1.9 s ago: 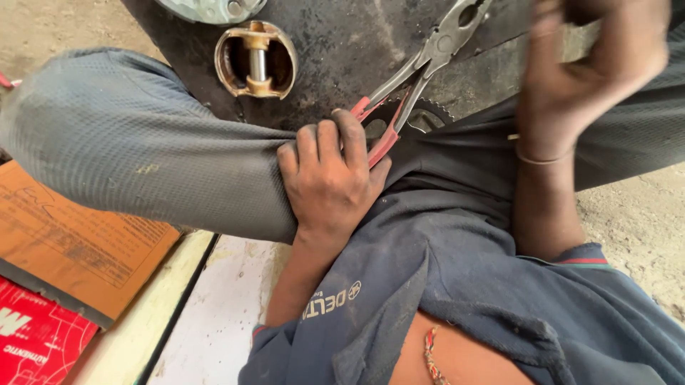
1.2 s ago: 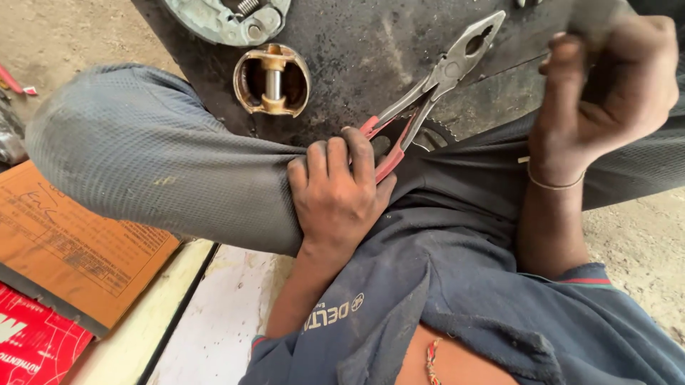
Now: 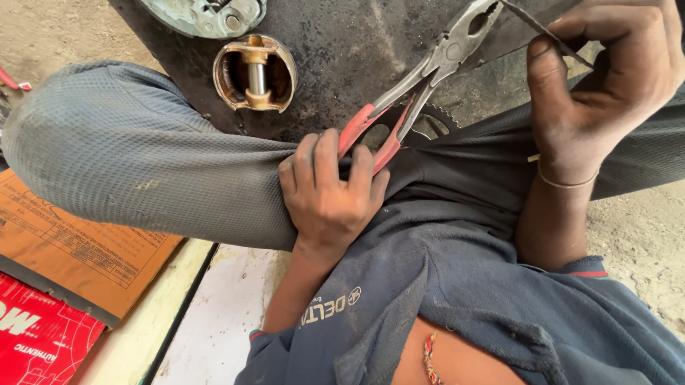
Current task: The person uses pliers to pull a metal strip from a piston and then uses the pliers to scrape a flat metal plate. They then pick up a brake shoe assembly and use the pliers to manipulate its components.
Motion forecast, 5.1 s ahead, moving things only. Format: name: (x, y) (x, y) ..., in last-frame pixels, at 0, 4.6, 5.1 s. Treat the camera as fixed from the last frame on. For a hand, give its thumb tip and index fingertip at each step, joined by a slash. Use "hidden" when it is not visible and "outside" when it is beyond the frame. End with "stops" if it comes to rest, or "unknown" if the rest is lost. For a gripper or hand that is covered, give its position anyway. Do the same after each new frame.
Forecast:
left hand: (376, 157)/(357, 146) (376, 147)/(368, 133) (377, 148)/(370, 132)

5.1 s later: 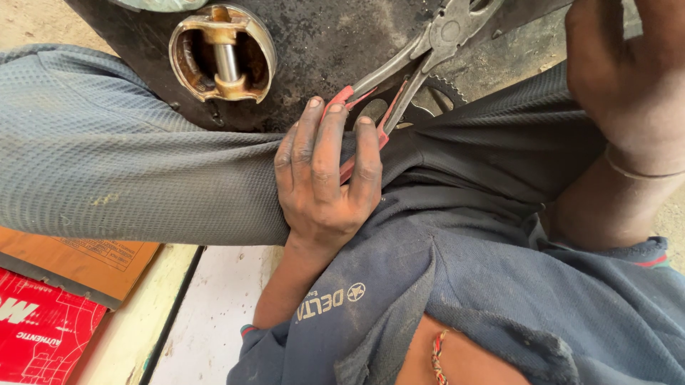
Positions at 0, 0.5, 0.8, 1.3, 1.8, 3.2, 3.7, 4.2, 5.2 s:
red-handled pliers: (421, 60) (431, 62) (428, 62) (428, 65) (429, 66) (425, 53) (444, 61) (571, 46) (372, 98)
left hand: (374, 135)/(364, 118) (382, 135)/(371, 118) (381, 133)/(370, 117) (369, 137)/(362, 97) (377, 138)/(365, 97) (371, 126)/(371, 101) (378, 135)/(373, 112) (452, 153)/(427, 133) (222, 57)/(221, 72)

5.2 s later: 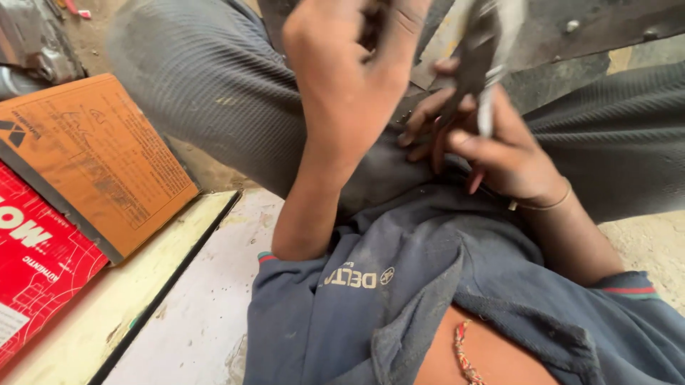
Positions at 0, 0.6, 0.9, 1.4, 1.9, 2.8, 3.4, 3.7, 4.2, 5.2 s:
red-handled pliers: (478, 75) (646, 61) (670, 60) (594, 72) (562, 106) (520, 163) (468, 151) (475, 134) (466, 140) (461, 134)
flat metal strip with yellow marks: hidden (468, 8) outside outside (439, 2) (420, 45) (390, 55) (410, 40) (419, 40) (416, 34)
left hand: outside/(402, 6) (442, 41)/(435, 23) (444, 39)/(443, 11) (434, 14)/outside (391, 0)/outside (383, 54)/(400, 40) (404, 95)/(413, 75) (399, 66)/(418, 67) (412, 19)/outside (406, 12)/outside
right hand: (447, 148)/(433, 67) (555, 160)/(584, 30) (586, 175)/outside (564, 200)/(547, 36) (614, 221)/(512, 104) (572, 266)/(469, 162) (506, 231)/(474, 100) (492, 208)/(486, 76) (486, 201)/(468, 79) (487, 203)/(447, 147)

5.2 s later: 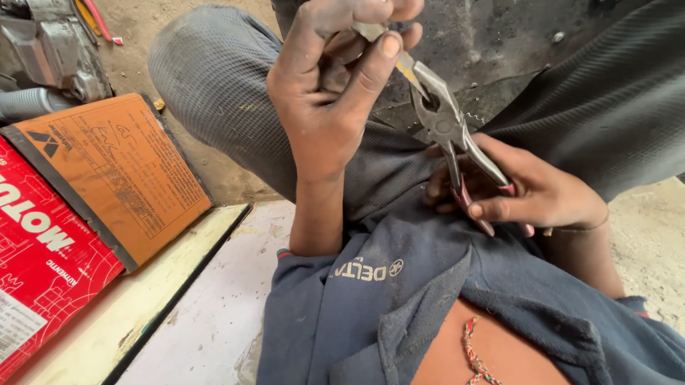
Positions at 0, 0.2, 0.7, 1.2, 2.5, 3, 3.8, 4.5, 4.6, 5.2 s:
red-handled pliers: (453, 144) (455, 148) (456, 155) (446, 131) (437, 149) (433, 151) (431, 159) (426, 160) (426, 160) (447, 128)
flat metal strip with yellow marks: (398, 56) (397, 59) (399, 63) (385, 65) (392, 75) (386, 71) (378, 64) (374, 63) (375, 65) (412, 32)
left hand: (390, 38)/(382, 21) (384, 36)/(378, 22) (390, 38)/(384, 18) (361, 36)/(350, 16) (384, 52)/(370, 15) (376, 46)/(360, 15) (365, 50)/(357, 10) (353, 50)/(352, 23) (353, 50)/(350, 20) (379, 81)/outside
right hand: (478, 210)/(440, 157) (479, 225)/(454, 180) (484, 212)/(466, 164) (474, 202)/(457, 145) (471, 209)/(449, 158) (450, 218)/(439, 163) (451, 231)/(418, 173) (447, 235)/(411, 176) (444, 234)/(414, 191) (442, 189)/(443, 179)

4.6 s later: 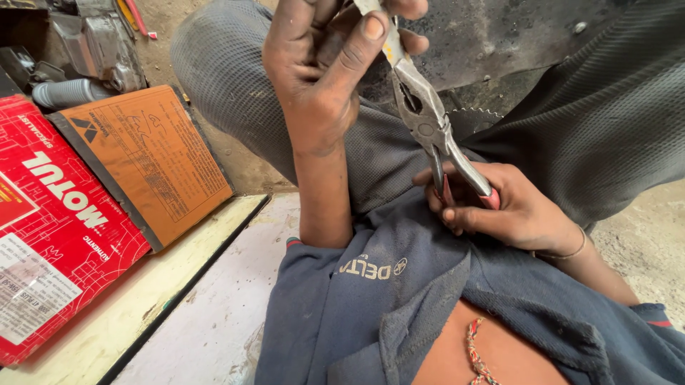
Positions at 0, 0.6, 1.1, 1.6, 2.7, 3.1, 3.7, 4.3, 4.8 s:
red-handled pliers: (435, 142) (457, 109) (482, 46) (480, 81) (454, 81) (457, 84) (447, 97) (430, 92) (418, 83)
flat metal strip with yellow marks: (387, 36) (426, 10) outside outside (373, 0) (370, 8) (389, 14) (375, 12) (364, 1)
left hand: (367, 15)/outside (391, 43)/outside (511, 114)/(508, 62) (482, 104)/(489, 31) (369, 13)/(368, 34) (372, 18)/(369, 40) (384, 22)/(376, 54) (374, 14)/(376, 27) (366, 14)/(363, 24)
right hand: (449, 217)/(420, 173) (449, 172)/(450, 161) (476, 111)/(496, 56) (469, 102)/(492, 64) (466, 124)/(465, 86) (470, 126)/(472, 88) (460, 151)/(440, 107) (429, 150)/(410, 89) (426, 143)/(418, 92)

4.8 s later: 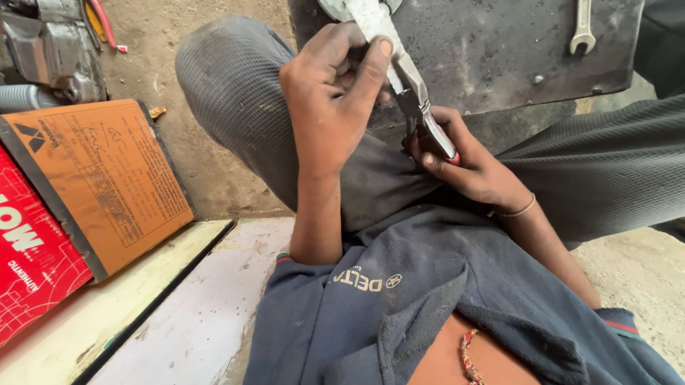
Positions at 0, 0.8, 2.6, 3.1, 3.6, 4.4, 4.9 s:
red-handled pliers: (417, 107) (430, 112) (514, 47) (563, 59) (499, 100) (550, 81) (539, 90)
flat metal strip with yellow marks: (379, 30) (387, 39) outside outside (426, 8) (446, 12) (458, 14)
round brake shoe assembly: (342, 6) (342, 6) hidden outside (397, 21) (412, 21) (407, 28)
right hand: (423, 162)/(417, 116) (424, 161)/(421, 148) (478, 127)/(473, 120) (540, 143)/(545, 99) (503, 153)/(543, 104) (545, 131)/(605, 85) (542, 136)/(595, 89)

